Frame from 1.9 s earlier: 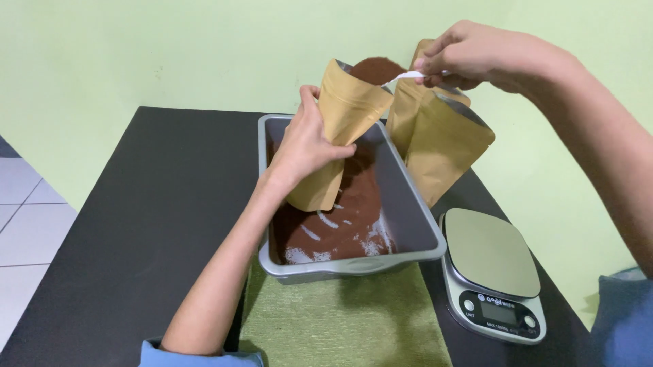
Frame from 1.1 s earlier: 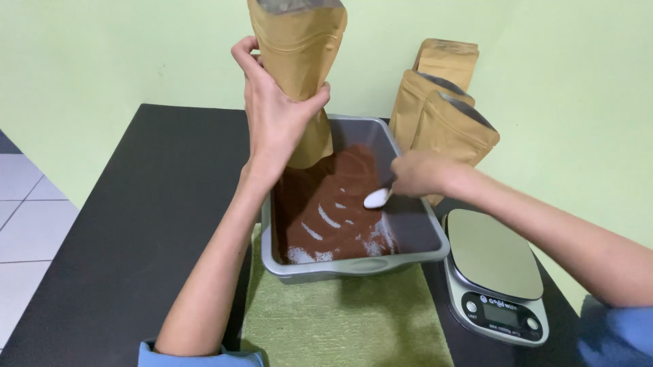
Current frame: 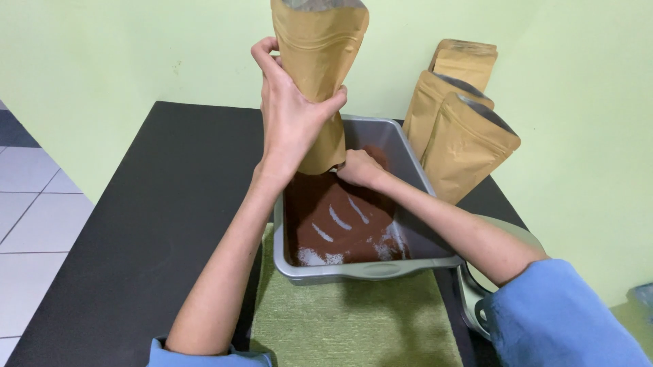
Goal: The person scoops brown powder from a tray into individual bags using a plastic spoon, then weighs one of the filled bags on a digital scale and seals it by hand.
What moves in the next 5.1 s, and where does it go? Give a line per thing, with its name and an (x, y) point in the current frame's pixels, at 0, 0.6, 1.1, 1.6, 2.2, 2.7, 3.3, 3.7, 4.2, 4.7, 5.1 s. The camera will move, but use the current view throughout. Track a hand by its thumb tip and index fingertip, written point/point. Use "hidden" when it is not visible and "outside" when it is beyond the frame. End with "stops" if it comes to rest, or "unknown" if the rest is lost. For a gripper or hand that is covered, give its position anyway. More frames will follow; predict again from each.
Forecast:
brown kraft paper pouch: (319, 84) (320, 84) (318, 85) (341, 111) (360, 134) (326, 98) (314, 78) (318, 80) (313, 80) (316, 83) (322, 82)
white plastic spoon: (336, 169) (336, 169) (349, 156) (420, 100) (417, 78) (435, 58) (369, 154) (335, 203) (344, 186) (369, 157) (362, 191)
left hand: (342, 89)/(284, 50) (343, 92)/(287, 52) (342, 89)/(286, 50) (365, 119)/(320, 78) (379, 150)/(346, 105) (351, 98)/(299, 72) (338, 80)/(281, 46) (342, 81)/(283, 50) (337, 79)/(279, 49) (339, 83)/(280, 51) (344, 85)/(288, 50)
right hand: (334, 162)/(340, 175) (335, 162)/(340, 175) (349, 153)/(351, 163) (431, 95)/(441, 118) (432, 68)/(440, 89) (470, 61)/(473, 69) (351, 168)/(344, 169) (354, 196)/(360, 202) (372, 186)/(362, 186) (390, 163)/(388, 162) (379, 197)/(382, 202)

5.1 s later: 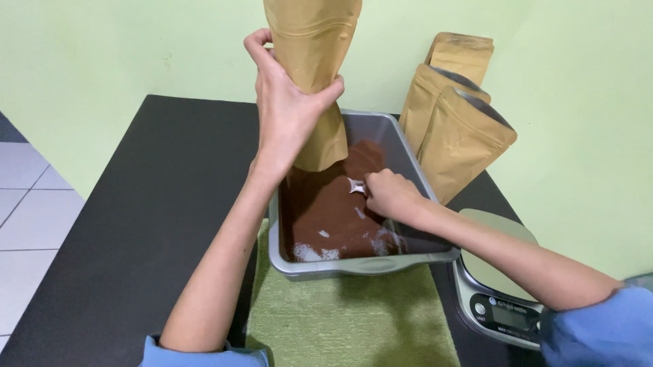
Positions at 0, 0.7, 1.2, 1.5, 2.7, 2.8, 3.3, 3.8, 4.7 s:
brown kraft paper pouch: (316, 75) (312, 75) (342, 109) (354, 126) (310, 77) (311, 77) (313, 78) (330, 95) (353, 122)
white plastic spoon: (358, 187) (341, 183) (426, 106) (463, 56) (365, 194) (350, 201) (329, 190) (411, 118) (412, 68)
left hand: (339, 78)/(281, 41) (336, 77)/(276, 40) (367, 119)/(323, 76) (372, 141)/(340, 96) (336, 81)/(277, 43) (335, 80)/(276, 41) (337, 82)/(280, 44) (355, 103)/(307, 60) (373, 135)/(337, 91)
right hand: (374, 192)/(378, 198) (351, 177)/(346, 192) (443, 108)/(439, 121) (488, 51)/(480, 73) (384, 207)/(384, 202) (366, 208)/(369, 212) (337, 185)/(344, 197) (426, 115)/(431, 134) (460, 41)/(447, 71)

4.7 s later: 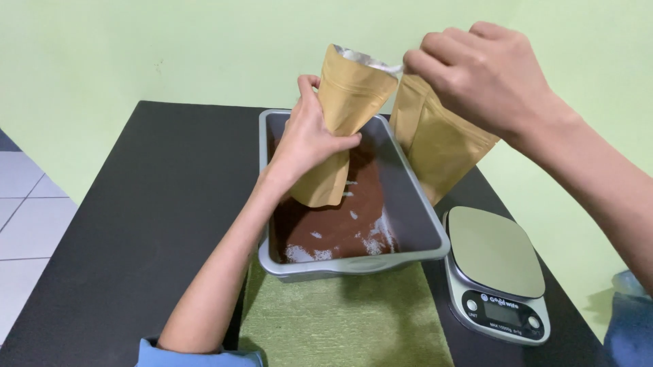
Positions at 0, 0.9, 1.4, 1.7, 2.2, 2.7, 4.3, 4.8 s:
brown kraft paper pouch: (342, 123) (346, 113) (409, 238) (414, 304) (410, 299) (402, 326) (550, 197) (550, 197)
white plastic spoon: (394, 69) (445, 241) stops
left hand: (362, 136)/(325, 94) (411, 119)/(349, 61) (487, 306)/(389, 185) (420, 359)/(375, 271) (365, 322)/(369, 289) (330, 351)/(339, 326) unknown
right hand: (442, 42)/(431, 71) (459, 216)/(445, 187) (450, 299)/(461, 316) (438, 330)/(434, 326) (444, 314)/(442, 314) (455, 337)/(440, 345) outside/(395, 342) outside

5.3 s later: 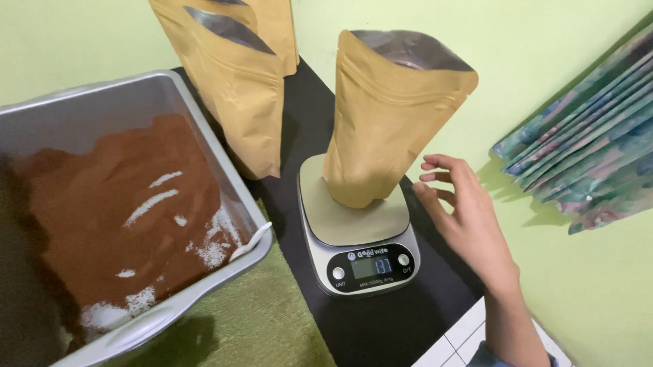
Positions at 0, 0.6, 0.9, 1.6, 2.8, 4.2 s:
brown kraft paper pouch: (390, 120) (433, 56) outside outside (58, 105) outside
white plastic spoon: (252, 242) (252, 242) (252, 242) (205, 235) hidden outside
left hand: outside (51, 184)/(9, 83) (139, 203)/outside (27, 122)/outside (82, 172)/(14, 75) (27, 127)/outside
right hand: (419, 185)/(423, 163) (463, 115)/(458, 128) (184, 73)/(206, 83) (221, 217)/(245, 215) (88, 47)/(88, 70) outside

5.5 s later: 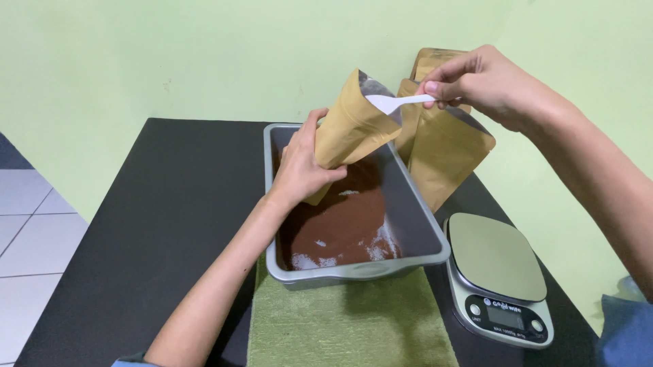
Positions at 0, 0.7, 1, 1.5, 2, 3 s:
brown kraft paper pouch: (349, 133) (320, 123) (312, 110) (470, 189) (440, 297) (543, 207)
white plastic spoon: (403, 101) (420, 151) (411, 253) (399, 256) (388, 258) (388, 258)
left hand: (344, 170)/(332, 116) (336, 151)/(300, 110) (348, 135)/(297, 95) (492, 289)/(432, 176) (394, 329)/(392, 278) (498, 196)/(490, 202)
right hand: (426, 92)/(419, 98) (470, 149)/(455, 143) (424, 244)/(426, 243) (483, 256)/(508, 276) (464, 316)/(452, 319) (565, 234)/(558, 245)

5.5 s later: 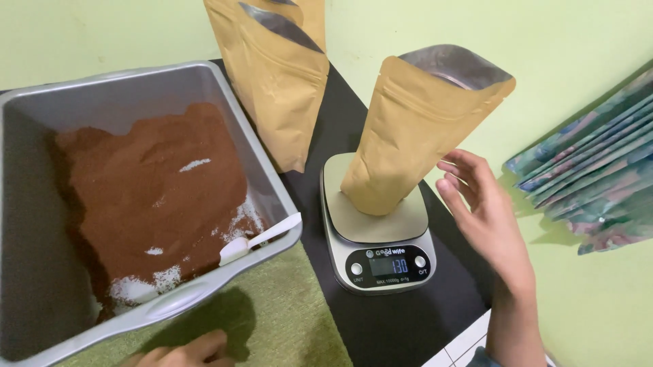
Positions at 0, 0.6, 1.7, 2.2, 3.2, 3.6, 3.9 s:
brown kraft paper pouch: (413, 133) (463, 178) outside outside outside outside outside
left hand: outside/(242, 353) outside/(250, 324) outside/(169, 327) outside/(196, 350) outside outside outside
right hand: (443, 183)/(447, 158) (478, 215)/(470, 224) outside/(253, 278) (248, 360)/(240, 335) outside (284, 334)/(276, 314) (276, 333)/(292, 326)

